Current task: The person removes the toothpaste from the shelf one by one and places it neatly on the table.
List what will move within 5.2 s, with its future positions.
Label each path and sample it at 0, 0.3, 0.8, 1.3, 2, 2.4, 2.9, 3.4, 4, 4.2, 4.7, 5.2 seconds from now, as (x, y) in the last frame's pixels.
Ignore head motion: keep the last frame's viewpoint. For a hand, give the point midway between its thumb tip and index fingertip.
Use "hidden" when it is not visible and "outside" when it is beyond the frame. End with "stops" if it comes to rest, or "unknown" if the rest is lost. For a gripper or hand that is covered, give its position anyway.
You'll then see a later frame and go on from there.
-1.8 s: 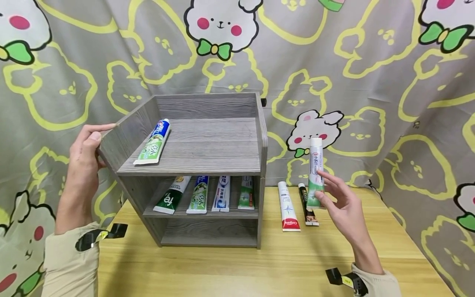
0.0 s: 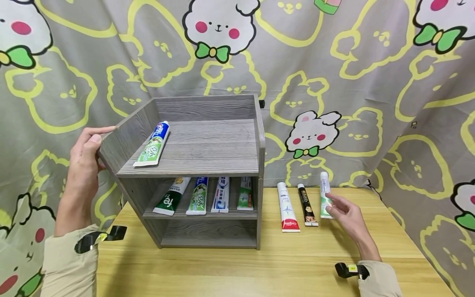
white and green toothpaste tube: (326, 196) (325, 200) (324, 203) (324, 205) stops
right hand: (329, 201) (330, 205) (330, 208) (329, 211) (330, 213) (330, 212) (325, 203) (318, 194) (302, 199) (292, 205) (241, 213) (189, 190)

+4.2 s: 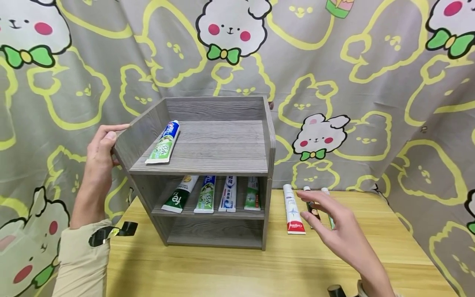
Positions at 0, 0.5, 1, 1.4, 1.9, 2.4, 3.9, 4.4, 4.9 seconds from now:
blue and green Crest toothpaste tube: (165, 143) (165, 143) (165, 143) (165, 143) (165, 143) (167, 138) (177, 133) (170, 126) (182, 130)
right hand: (300, 206) (251, 212) (201, 188) (174, 161) (161, 145) (152, 143) (163, 133) (162, 133) (174, 136)

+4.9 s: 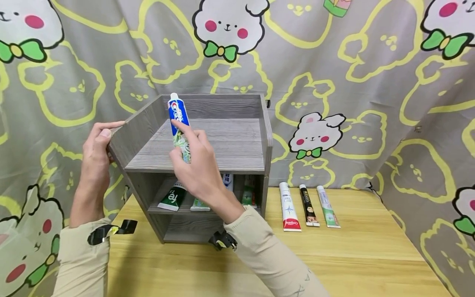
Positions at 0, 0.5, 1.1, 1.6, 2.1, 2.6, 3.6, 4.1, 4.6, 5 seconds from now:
blue and green Crest toothpaste tube: (180, 128) (196, 140) (211, 156) (232, 170) (260, 178) (287, 178) (336, 171) (341, 176) (343, 186) (345, 192)
right hand: (173, 135) (191, 145) (208, 170) (231, 189) (259, 198) (287, 198) (339, 184) (345, 185) (347, 192) (351, 197)

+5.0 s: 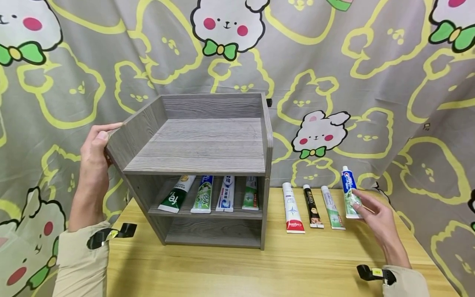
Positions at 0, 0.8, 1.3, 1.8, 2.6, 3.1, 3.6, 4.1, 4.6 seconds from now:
blue and green Crest toothpaste tube: (350, 193) (350, 206) stops
right hand: (356, 198) (357, 211) (359, 214) (361, 215) (359, 209) (354, 198) (347, 192) (336, 191) (321, 197)

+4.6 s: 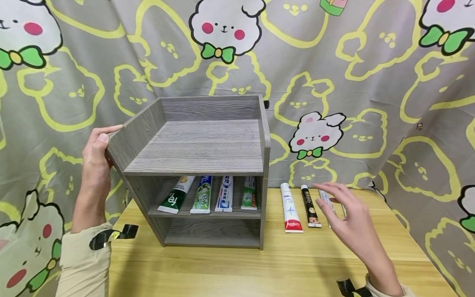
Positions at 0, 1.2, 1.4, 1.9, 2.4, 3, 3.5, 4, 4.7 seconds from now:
white and green toothpaste tube: (249, 191) (249, 191) (249, 191) (249, 191) (245, 187) (244, 186) (243, 186) (230, 194) (229, 207)
right hand: (318, 195) (257, 208) (244, 205) (234, 191) (238, 190) (238, 188) (233, 186) (227, 193) (230, 203)

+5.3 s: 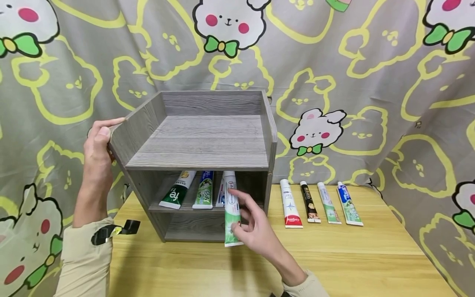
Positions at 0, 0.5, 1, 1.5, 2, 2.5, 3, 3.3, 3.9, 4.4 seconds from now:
white and green toothpaste tube: (232, 209) (231, 214) (233, 228) (237, 236) (243, 245) (247, 252) (254, 259) (258, 264) (272, 268) (284, 265)
right hand: (231, 210) (232, 217) (234, 231) (235, 237) (242, 246) (247, 253) (253, 261) (258, 265) (272, 269) (283, 265)

